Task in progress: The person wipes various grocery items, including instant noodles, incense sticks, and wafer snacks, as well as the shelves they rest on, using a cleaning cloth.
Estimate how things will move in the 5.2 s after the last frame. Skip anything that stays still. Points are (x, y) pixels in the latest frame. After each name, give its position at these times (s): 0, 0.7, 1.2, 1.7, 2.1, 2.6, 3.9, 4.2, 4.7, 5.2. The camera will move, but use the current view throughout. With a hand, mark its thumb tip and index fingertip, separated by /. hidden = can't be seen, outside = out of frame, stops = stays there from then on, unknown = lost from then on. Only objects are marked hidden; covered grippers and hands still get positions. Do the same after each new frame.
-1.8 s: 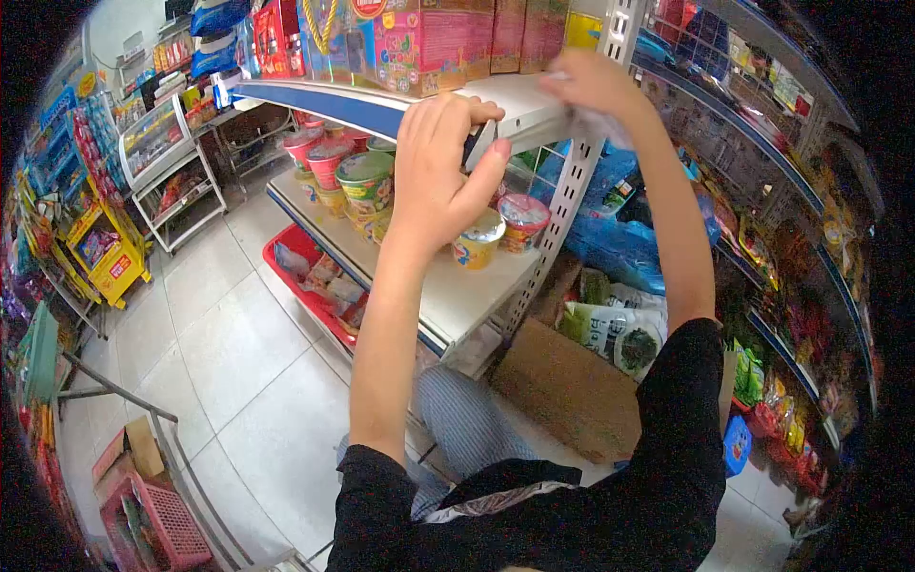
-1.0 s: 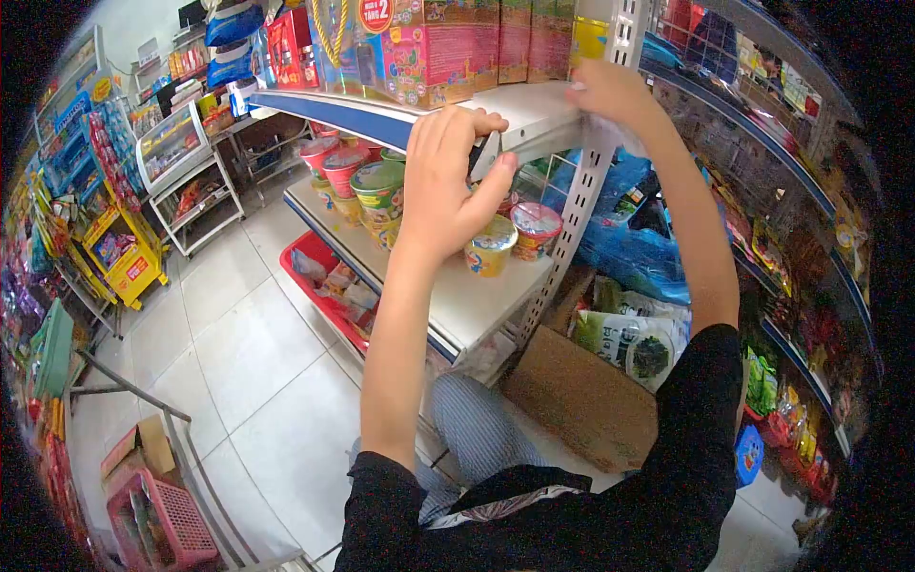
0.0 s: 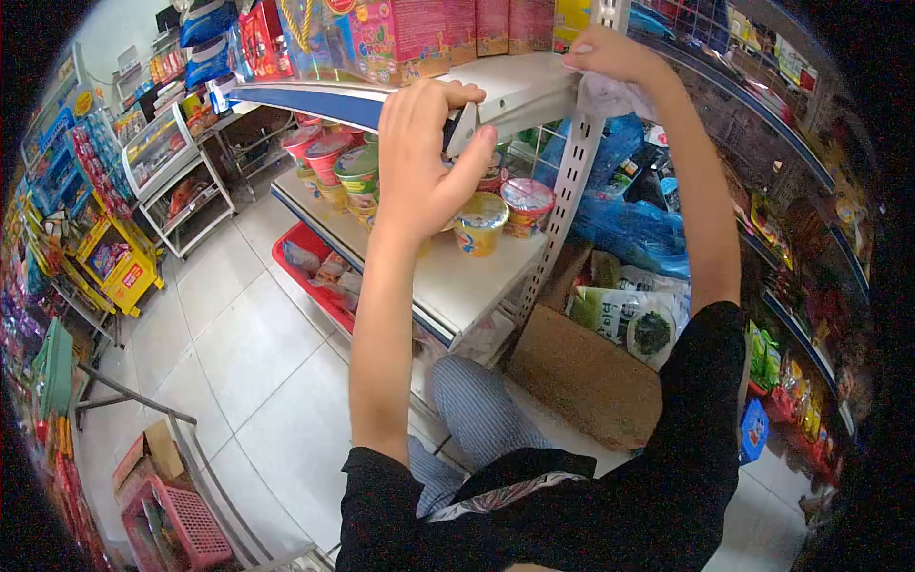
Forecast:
white cleaning cloth: (612, 96) (642, 138) (616, 23) (493, 76) (479, 74) (482, 69) (495, 63) (486, 69) (478, 63) (455, 41)
left hand: (487, 135)/(472, 103) (486, 135)/(472, 102) (486, 136)/(472, 102) (485, 138)/(469, 100) (483, 138)/(467, 103) (485, 135)/(465, 105) (489, 139)/(473, 102) (483, 140)/(472, 102) (475, 105)/(469, 95) (478, 81)/(460, 85)
right hand: (565, 64)/(572, 57) (663, 71)/(655, 108) outside (498, 67)/(492, 65) (493, 64)/(509, 72) (499, 64)/(515, 76) (512, 79)/(530, 84) (508, 88)/(524, 88) (495, 79)/(516, 74) (463, 66)/(485, 50)

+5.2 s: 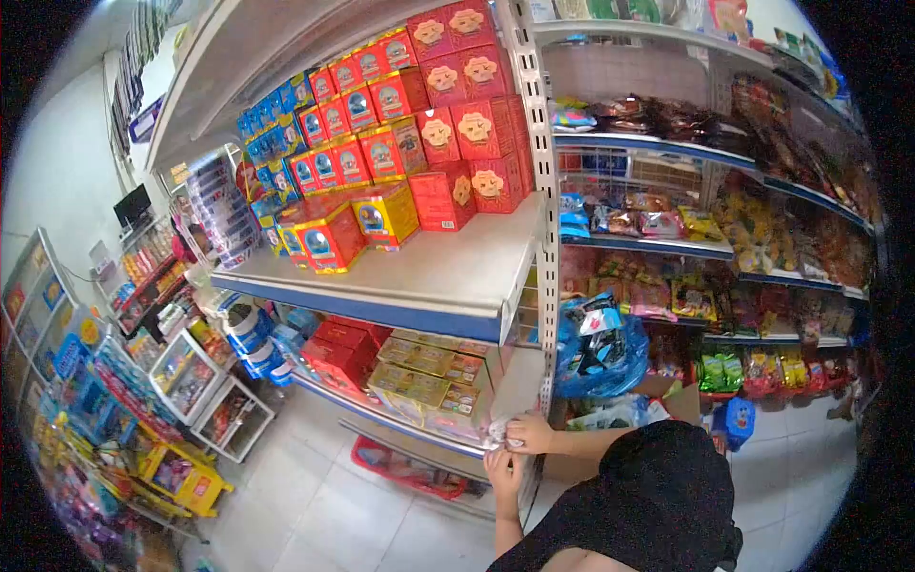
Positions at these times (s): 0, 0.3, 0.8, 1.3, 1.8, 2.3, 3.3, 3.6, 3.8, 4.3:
white cleaning cloth: (500, 432) (501, 429) (519, 428) (641, 440) (560, 136) (557, 118) (542, 290) (713, 479) hidden outside
left hand: (517, 454)/(512, 457) (519, 453)/(514, 456) (540, 436)/(536, 429) (523, 288)/(515, 274) (507, 293)/(509, 290) (505, 290)/(509, 285) (450, 310)/(442, 299) (631, 213)/(626, 206) (736, 248)/(728, 238) (872, 346)/(868, 343)
right hand: (509, 446)/(514, 438) (512, 448)/(514, 437) (532, 441)/(529, 430) (636, 419)/(629, 421) (575, 112)/(556, 114) (565, 90)/(566, 90) (566, 325)/(554, 307) (683, 484)/(681, 488) unknown

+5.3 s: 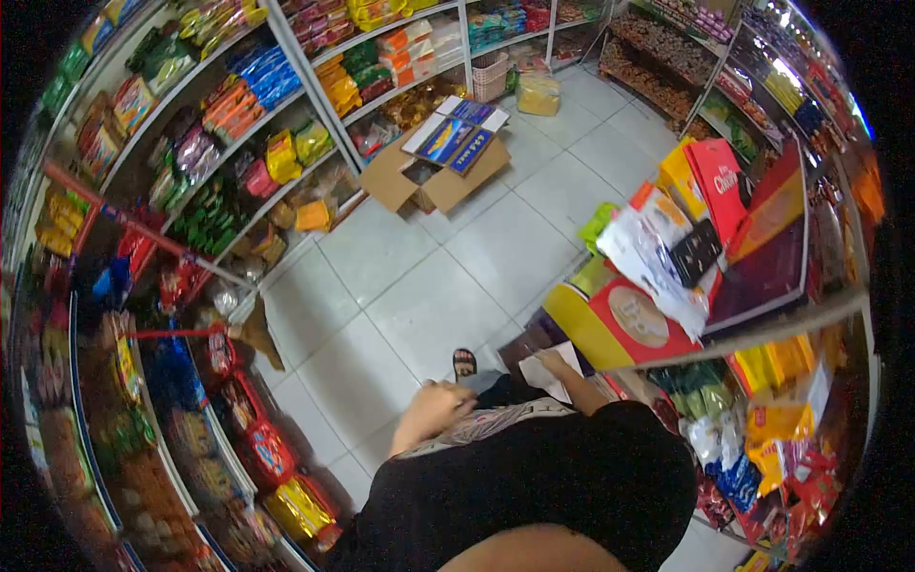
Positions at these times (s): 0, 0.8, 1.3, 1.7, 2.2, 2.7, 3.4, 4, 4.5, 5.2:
white cleaning cloth: hidden (571, 272) (602, 227) (619, 86) (630, 51) (637, 26) (630, 44) (605, 35) (579, 53) (506, 69)
left hand: (470, 403)/(468, 398) (514, 117)/(522, 128) (568, 72)/(572, 79) (600, 49)/(601, 57) (620, 43)/(622, 50) (598, 9)/(604, 11) (603, 30)/(603, 33) (599, 50)/(604, 49) (590, 66)/(597, 65) (603, 128)/(606, 126)
right hand: (534, 354)/(536, 358) (577, 259)/(579, 263) (607, 213)/(610, 215) (621, 78)/(623, 86) (639, 127)/(636, 131) (643, 24)/(635, 25) (652, 44)/(646, 43) (607, 29)/(608, 36) (575, 40)/(578, 49) (494, 67)/(493, 75)

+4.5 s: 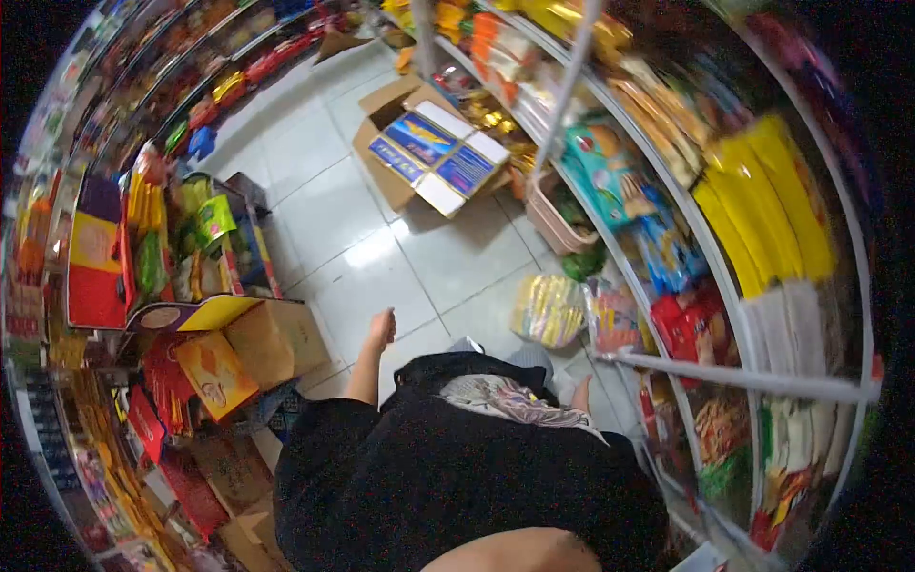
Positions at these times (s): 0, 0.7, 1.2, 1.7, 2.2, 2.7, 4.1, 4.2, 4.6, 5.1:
white cleaning cloth: (565, 386) (391, 144) (419, 288) (333, 380) (424, 418) (483, 505) outside outside (579, 570) outside
left hand: (393, 310)/(387, 323) (335, 307)/(340, 317) (274, 162)/(273, 164) (515, 318)/(511, 317) (562, 376)/(556, 366) (591, 480)/(588, 471) (605, 469)/(599, 462) (609, 476)/(603, 469) (599, 464)/(597, 459) (605, 487)/(599, 481)
right hand: (596, 388)/(582, 392) (380, 121)/(390, 131) (425, 284)/(426, 288) (336, 402)/(341, 392) (428, 436)/(431, 427) (498, 513)/(493, 508) outside outside outside outside

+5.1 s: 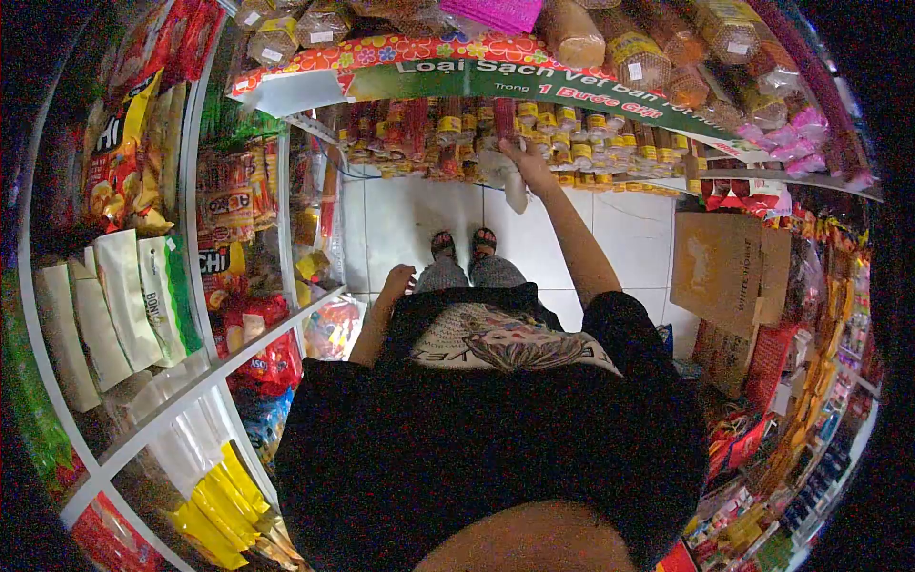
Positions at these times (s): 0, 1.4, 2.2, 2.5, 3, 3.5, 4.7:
white cleaning cloth: (502, 173) (446, 191) (563, 152) (467, 184) (493, 165) (552, 178) (618, 356)
long incense stick pack with yellow bands and red label: (505, 123) (507, 238) (497, 224) (511, 195) (533, 175) (555, 218) (573, 385)
left hand: (411, 265)/(415, 270) (424, 287)/(429, 253) (438, 278)/(441, 240) (443, 264)/(448, 230) (475, 247)/(478, 212) (483, 264)/(494, 230) (534, 430)/(533, 403)
right hand: (501, 143)/(510, 132) (461, 210)/(454, 196) (547, 156)/(551, 150) (494, 206)/(491, 190) (507, 183)/(504, 171) (552, 197)/(561, 188) (611, 354)/(620, 345)

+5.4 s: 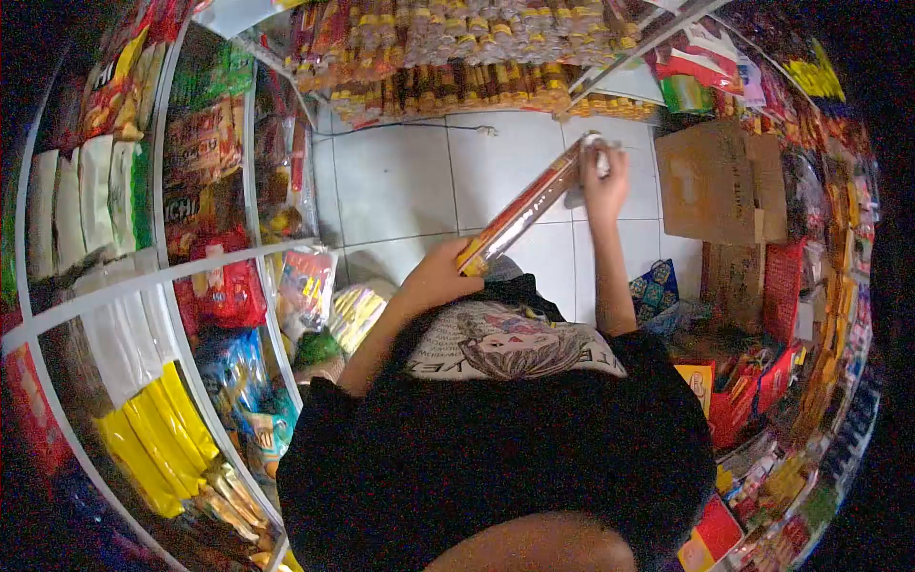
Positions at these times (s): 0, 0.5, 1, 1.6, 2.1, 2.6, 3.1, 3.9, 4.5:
white cleaning cloth: (596, 160) (610, 146) (597, 148) (566, 148) (522, 186) (567, 141) (452, 59) (442, 36) (460, 40)
long incense stick pack with yellow bands and red label: (526, 209) (529, 187) (542, 163) (525, 140) (527, 138) (526, 137) (436, 38) (428, 16) (445, 21)
left hand: (481, 280)/(480, 254) (469, 259)/(473, 222) (474, 256)/(480, 223) (455, 240)/(455, 225) (460, 237)/(466, 209) (460, 226)/(458, 195) (357, 107)/(368, 84) (358, 82)/(363, 64) (363, 91)/(358, 63)
right hand: (578, 160)/(586, 153) (607, 140)/(613, 140) (607, 131)/(595, 123) (591, 111)/(580, 101) (506, 167)/(506, 155) (563, 116)/(554, 104) (448, 38)/(457, 24) (440, 15)/(442, 8) (471, 6)/(471, 8)

